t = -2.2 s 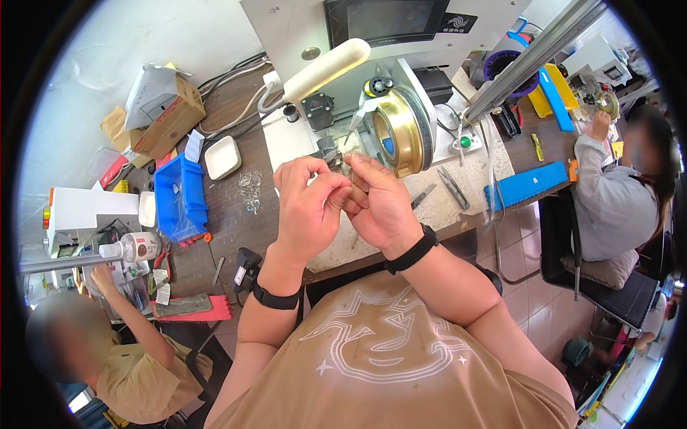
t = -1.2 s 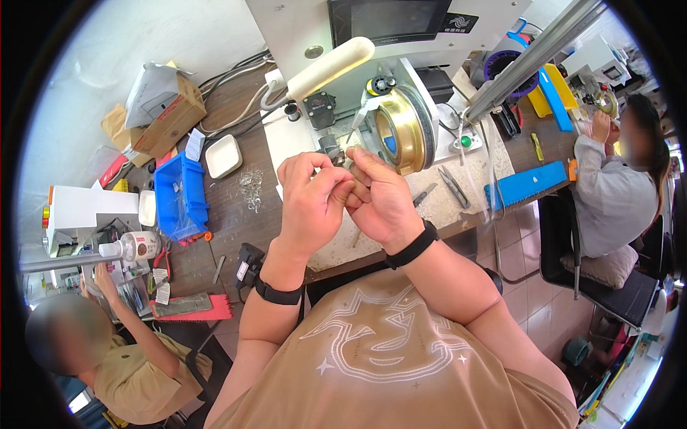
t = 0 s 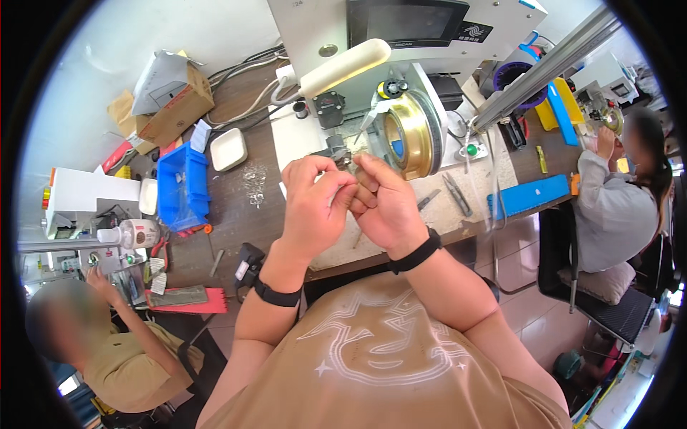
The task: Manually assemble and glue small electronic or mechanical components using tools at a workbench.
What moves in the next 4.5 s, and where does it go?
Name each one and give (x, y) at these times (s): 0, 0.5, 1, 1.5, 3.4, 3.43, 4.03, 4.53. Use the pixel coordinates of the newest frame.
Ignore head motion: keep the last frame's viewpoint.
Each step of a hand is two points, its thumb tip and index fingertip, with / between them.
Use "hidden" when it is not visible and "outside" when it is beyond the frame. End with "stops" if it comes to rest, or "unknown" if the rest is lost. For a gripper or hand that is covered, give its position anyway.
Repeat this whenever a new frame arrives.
thin wooden glue stick: (357, 240) (357, 240) (357, 240) (357, 240) (400, 200) (399, 198) (388, 189) (397, 205)
left hand: (352, 187)/(350, 183) (354, 191)/(351, 188) (346, 184)/(351, 181) (343, 188)/(352, 185) (331, 182)/(344, 182) stops
right hand: (366, 156)/(357, 161) (364, 165)/(358, 169) (363, 163)/(356, 167) (378, 190)/(370, 188) (392, 197)/(390, 186) (389, 195)/(387, 184) (379, 183)/(380, 174) (384, 199)/(386, 195)

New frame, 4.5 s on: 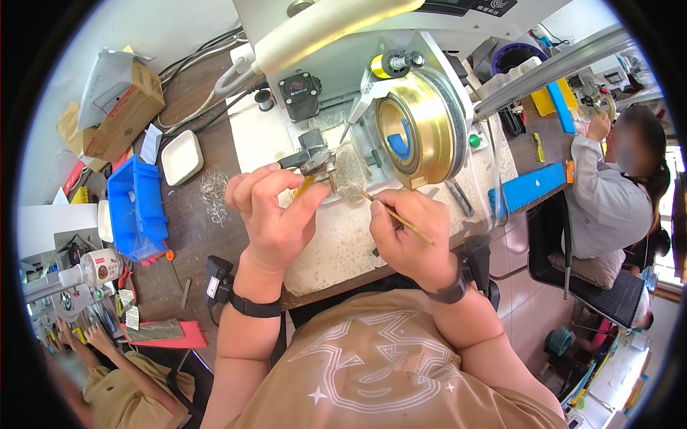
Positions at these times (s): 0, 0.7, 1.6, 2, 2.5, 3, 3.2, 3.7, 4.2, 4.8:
thin wooden glue stick: (395, 217) (421, 242) (415, 239) (422, 229) (426, 242) (418, 232) (418, 225) (401, 218) (401, 218) (411, 223)
right hand: (376, 208)/(379, 204) (403, 228)/(408, 219) (402, 228)/(410, 221) (407, 221)/(411, 211) (422, 236)/(426, 225) (415, 235)/(415, 216) (414, 229)/(413, 209) (398, 220)/(392, 202) (392, 215)/(387, 198) (402, 221)/(398, 203)

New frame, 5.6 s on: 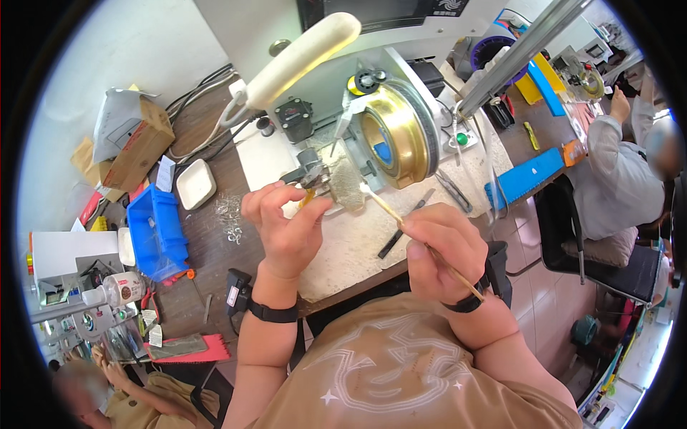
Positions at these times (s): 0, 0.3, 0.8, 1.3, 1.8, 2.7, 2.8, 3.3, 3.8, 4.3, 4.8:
thin wooden glue stick: (421, 240) (472, 245) (495, 210) (506, 219) (479, 208) (523, 206) (522, 206) (491, 202) (467, 215) (466, 211) (468, 209)
right hand: (413, 235)/(407, 224) (462, 245)/(458, 232) (485, 201)/(482, 199) (497, 211)/(495, 206) (469, 202)/(467, 195) (517, 195)/(512, 191) (514, 196)/(510, 192) (483, 194)/(481, 189) (458, 206)/(456, 203) (456, 203)/(452, 199) (460, 201)/(458, 196)

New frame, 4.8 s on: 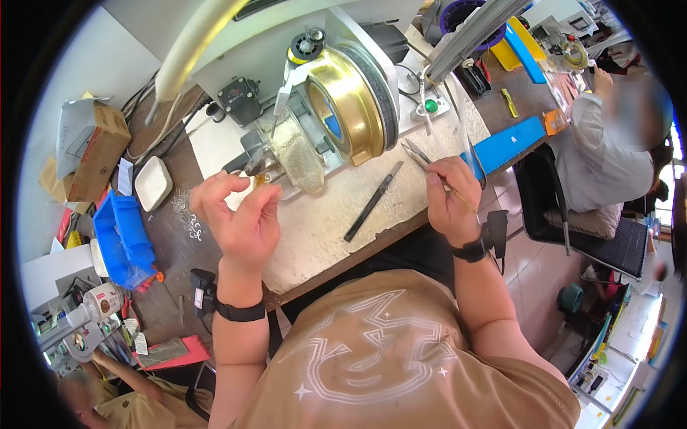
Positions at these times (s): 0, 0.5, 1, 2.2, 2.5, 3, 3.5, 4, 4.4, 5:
thin wooden glue stick: (442, 182) (439, 192) (422, 199) (393, 190) stops
metal thread snips: (418, 156) (418, 156) (418, 156) (418, 156) (418, 156) (428, 166) (442, 161) (472, 161) (448, 178) (448, 176)
left hand: (277, 190)/(270, 190) (271, 189)/(266, 190) (270, 192)/(278, 192) (269, 192)/(270, 191) (268, 191)/(268, 190) (270, 194)/(279, 190) (276, 196)/(280, 195) (268, 201)/(279, 198) (264, 198)/(276, 197) (272, 198)/(269, 200)
right hand: (433, 174)/(431, 168) (432, 185)/(429, 180) (417, 191)/(414, 182) (431, 185)/(423, 169) (424, 163)/(425, 139) (428, 169)/(432, 155) (452, 170)/(452, 172) (483, 170)/(476, 165) (455, 181)/(447, 175) (456, 174)/(447, 168)

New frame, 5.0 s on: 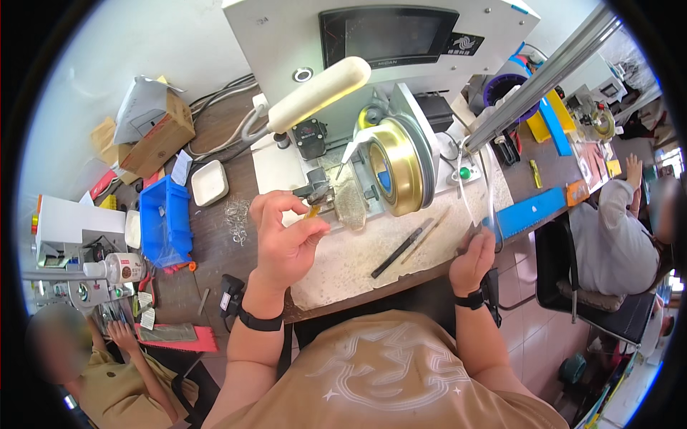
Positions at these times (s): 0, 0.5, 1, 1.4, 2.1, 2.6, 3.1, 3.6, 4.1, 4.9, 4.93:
metal thread snips: (470, 236) (469, 235) (471, 233) (471, 232) (470, 233) (465, 234) (465, 237) (464, 235) (465, 234) (458, 231) (457, 231)
left hand: (323, 226)/(320, 227) (295, 196)/(291, 200) (290, 195)/(285, 200) (287, 195)/(281, 200) (291, 200)/(286, 205) (292, 201)/(286, 206) (296, 204)/(290, 207) (299, 204)/(293, 206) (299, 205)/(293, 209) (311, 211)/(309, 211) (311, 211)/(308, 211)

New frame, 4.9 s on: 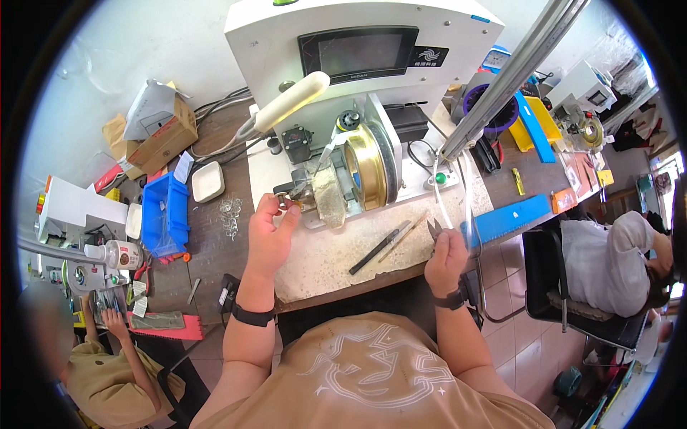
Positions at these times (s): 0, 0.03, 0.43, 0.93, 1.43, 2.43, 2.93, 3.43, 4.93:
metal thread snips: (436, 232) (435, 232) (443, 231) (444, 231) (448, 238) (351, 226) (352, 217) (511, 247) (344, 211)
left hand: (297, 208)/(296, 208) (297, 208)/(295, 208) (298, 206)/(296, 205) (285, 201)/(283, 204) (276, 201)/(273, 189) (298, 189)/(296, 185) (304, 184)/(300, 179) (300, 183)/(293, 181) (301, 188)/(296, 183)
right hand: (445, 235)/(439, 236) (445, 235)/(438, 235) (450, 234)/(443, 233) (450, 233)/(443, 234) (455, 241)/(448, 242) (357, 227)/(342, 216) (338, 228)/(345, 206) (524, 244)/(507, 228) (328, 219)/(342, 197)

